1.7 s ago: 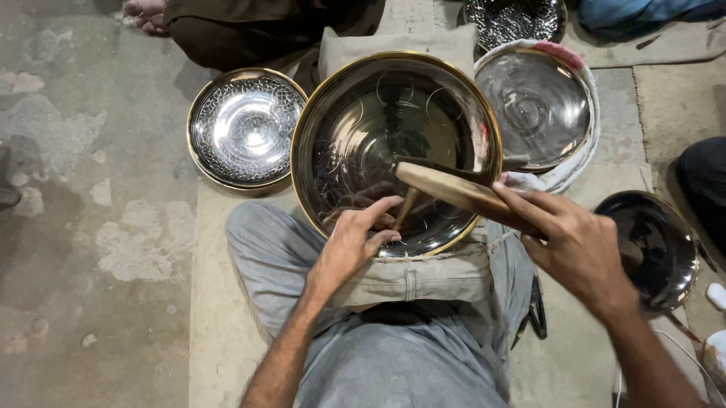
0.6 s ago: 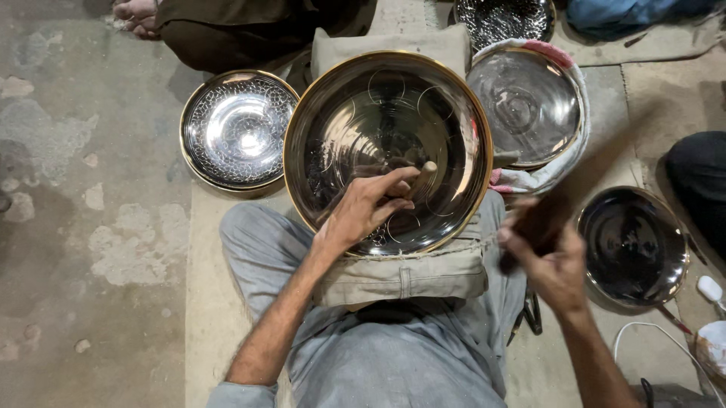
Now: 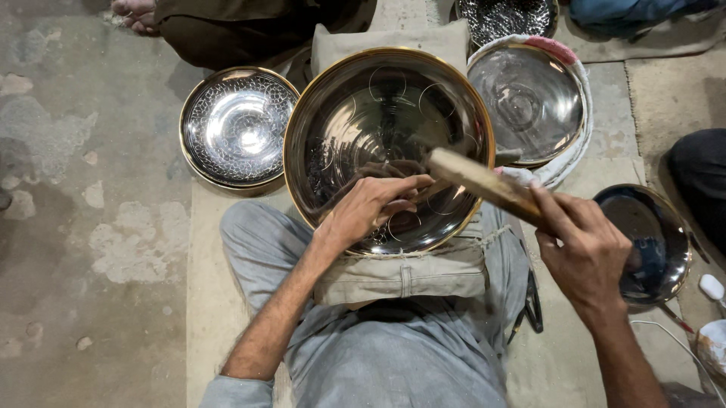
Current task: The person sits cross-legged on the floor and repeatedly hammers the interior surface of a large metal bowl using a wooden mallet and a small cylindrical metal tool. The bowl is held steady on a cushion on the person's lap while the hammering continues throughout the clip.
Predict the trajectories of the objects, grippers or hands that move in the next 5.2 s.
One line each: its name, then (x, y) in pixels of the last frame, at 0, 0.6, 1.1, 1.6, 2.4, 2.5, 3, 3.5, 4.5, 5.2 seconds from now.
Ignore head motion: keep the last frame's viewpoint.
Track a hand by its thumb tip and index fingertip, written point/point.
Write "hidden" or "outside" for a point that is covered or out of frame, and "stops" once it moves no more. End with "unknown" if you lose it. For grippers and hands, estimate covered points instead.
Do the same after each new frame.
long wooden mallet: (516, 201) (551, 209) (508, 215) (529, 216) (509, 159) (504, 170) (506, 203) (525, 212) (501, 221) (498, 179)
small cylindrical metal punch: (428, 192) (437, 197) (429, 193) (430, 199) (403, 179) (403, 179) (423, 192) (428, 197) (427, 197) (410, 181)
left hand: (415, 210)/(431, 176) (411, 213)/(437, 180) (408, 211)/(431, 176) (410, 213)/(434, 183) (401, 202)/(397, 166) (402, 203)/(396, 167) (409, 210)/(423, 174) (410, 213)/(432, 182) (407, 211)/(426, 181) (402, 203)/(406, 166)
right hand: (545, 226)/(536, 186) (540, 236)/(567, 195) (530, 250)/(529, 204) (540, 238)/(550, 197) (520, 203)/(530, 151) (531, 189)/(512, 151) (527, 238)/(527, 190) (527, 236)/(549, 192) (524, 241)/(521, 205) (521, 212)/(510, 169)

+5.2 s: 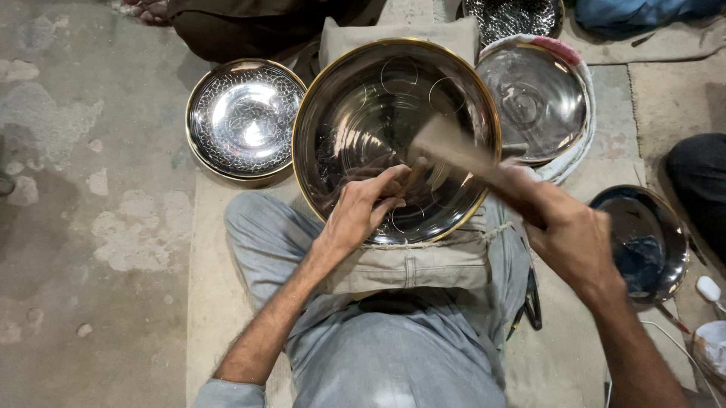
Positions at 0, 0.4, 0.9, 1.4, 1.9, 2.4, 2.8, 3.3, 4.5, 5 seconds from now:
long wooden mallet: (499, 179) (507, 192) (523, 196) (509, 227) (520, 217) (509, 206) (512, 197) (497, 170) (615, 199) (517, 153)
small cylindrical metal punch: (412, 179) (415, 182) (419, 186) (433, 204) (419, 182) (422, 188) (399, 175) (395, 177) (396, 180) (407, 185)
left hand: (403, 201)/(408, 164) (405, 204)/(413, 166) (406, 209)/(417, 172) (409, 218)/(436, 191) (402, 203)/(421, 166) (401, 206)/(423, 172) (398, 196)/(397, 159) (401, 197)/(394, 159) (398, 209)/(391, 168) (398, 208)/(403, 169)
right hand: (521, 213)/(511, 170) (527, 229)/(522, 172) (526, 236)/(541, 182) (522, 251)/(528, 213) (518, 257)/(539, 213) (529, 234)/(529, 195) (525, 232)/(531, 180) (525, 203)/(508, 165) (535, 240)/(568, 199) (510, 222)/(525, 174)

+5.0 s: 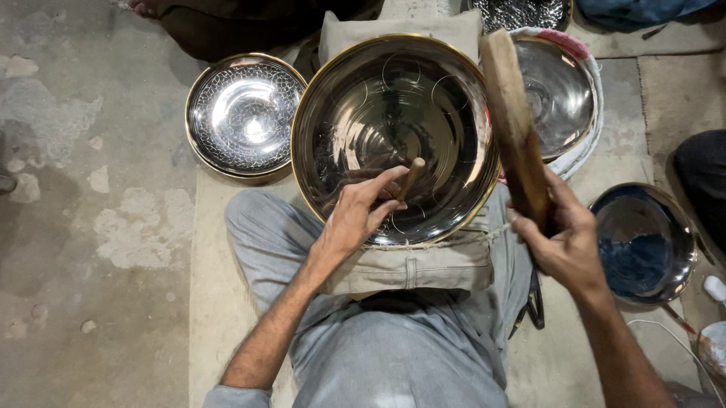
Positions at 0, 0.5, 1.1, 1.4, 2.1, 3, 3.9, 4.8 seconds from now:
long wooden mallet: (522, 147) (509, 166) (503, 186) (508, 181) (506, 181) (489, 150) (492, 152) (492, 180)
small cylindrical metal punch: (410, 180) (413, 183) (414, 187) (415, 187) (412, 187) (379, 189) (397, 190) (407, 195)
left hand: (400, 203)/(406, 164) (404, 206)/(408, 169) (404, 209)/(411, 171) (405, 211)/(413, 174) (405, 215)/(408, 176) (388, 211)/(373, 176) (397, 215)/(390, 178) (400, 218)/(402, 178)
right hand: (513, 217)/(530, 169) (533, 207)/(534, 152) (531, 214)/(517, 171) (534, 212)/(530, 168) (529, 213)/(525, 169) (509, 184)/(484, 145) (510, 192)/(507, 135) (518, 208)/(500, 166)

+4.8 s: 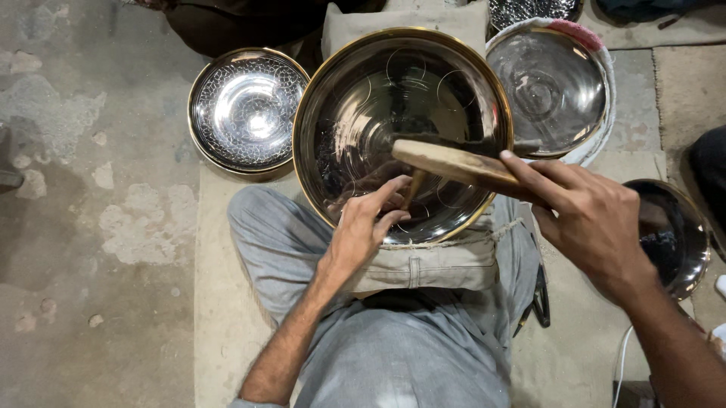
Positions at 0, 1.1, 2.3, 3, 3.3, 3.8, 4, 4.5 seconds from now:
long wooden mallet: (499, 176) (508, 188) (489, 133) (491, 133) (490, 129) (492, 130) (492, 139) (520, 171)
small cylindrical metal punch: (412, 190) (413, 189) (377, 192) (394, 187) (393, 187) (395, 186) (400, 187) (419, 195)
left hand: (405, 214)/(407, 173) (406, 217)/(408, 176) (396, 214)/(370, 181) (398, 211)/(387, 172) (395, 210)/(387, 174) (399, 211)/(391, 173) (403, 214)/(394, 175) (413, 224)/(414, 181)
right hand: (525, 204)/(508, 161) (533, 226)/(519, 176) (520, 169)/(486, 123) (521, 173)/(503, 118) (518, 174)/(500, 113) (513, 181)/(499, 110) (527, 180)/(511, 128) (538, 217)/(541, 163)

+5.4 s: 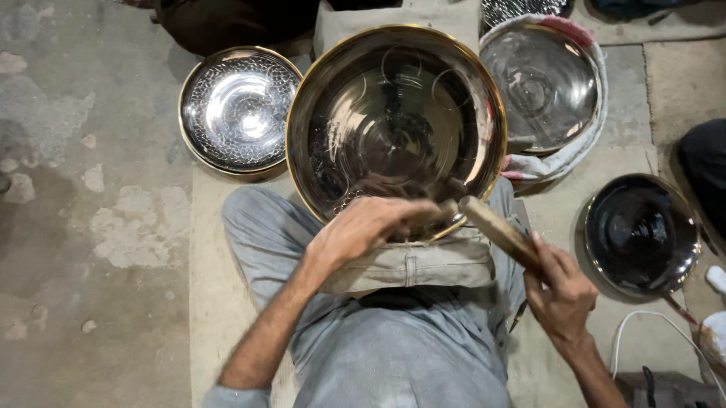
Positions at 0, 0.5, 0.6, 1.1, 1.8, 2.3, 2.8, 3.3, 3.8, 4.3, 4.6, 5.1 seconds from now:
long wooden mallet: (510, 240) (523, 186) (520, 175) (515, 141) (522, 147) (507, 137) (533, 139) (543, 145) (532, 144) (487, 127) (551, 172) (525, 181)
small cylindrical metal punch: (431, 216) (388, 186) (389, 187) (382, 191) (381, 194) (383, 193) (403, 187) (387, 193) (387, 195) (373, 181) (407, 179) (430, 189)
left hand: (398, 229)/(436, 198) (398, 213)/(384, 178) (397, 214)/(383, 178) (396, 214)/(376, 180) (397, 213)/(376, 182) (400, 214)/(379, 183) (406, 213)/(396, 176) (399, 215)/(381, 182) (401, 215)/(382, 184) (393, 200)/(371, 169) (411, 208)/(404, 166) (415, 211)/(430, 172)
right hand: (530, 271)/(536, 237) (539, 219)/(543, 172) (535, 208)/(536, 161) (502, 167)/(471, 134) (510, 184)/(483, 134) (511, 172)/(481, 131) (540, 170)/(517, 151) (525, 170)/(484, 134) (509, 182)/(487, 131) (502, 173)/(505, 119) (462, 236)/(474, 199) (530, 217)/(547, 173)

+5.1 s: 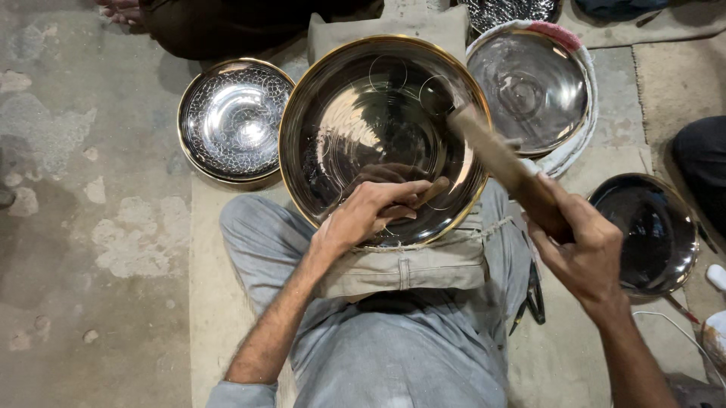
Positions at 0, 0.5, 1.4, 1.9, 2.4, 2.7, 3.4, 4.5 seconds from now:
long wooden mallet: (522, 184) (525, 183) (523, 159) (527, 169) (528, 151) (509, 142) (571, 182) (513, 223)
small cylindrical metal punch: (428, 194) (424, 191) (389, 181) (400, 185) (316, 174) (316, 170) (386, 168) (429, 201)
left hand: (414, 216)/(428, 177) (411, 215)/(424, 177) (402, 205)/(384, 168) (402, 204)/(399, 171) (344, 175)/(315, 153) (337, 156)/(310, 147) (392, 198)/(381, 153) (407, 214)/(433, 190)
right hand: (528, 219)/(544, 175) (541, 222)/(546, 166) (528, 178)/(497, 139) (522, 185)/(493, 150) (502, 183)/(519, 156) (483, 177)/(497, 158) (464, 229)/(481, 222) (507, 230)/(524, 213)

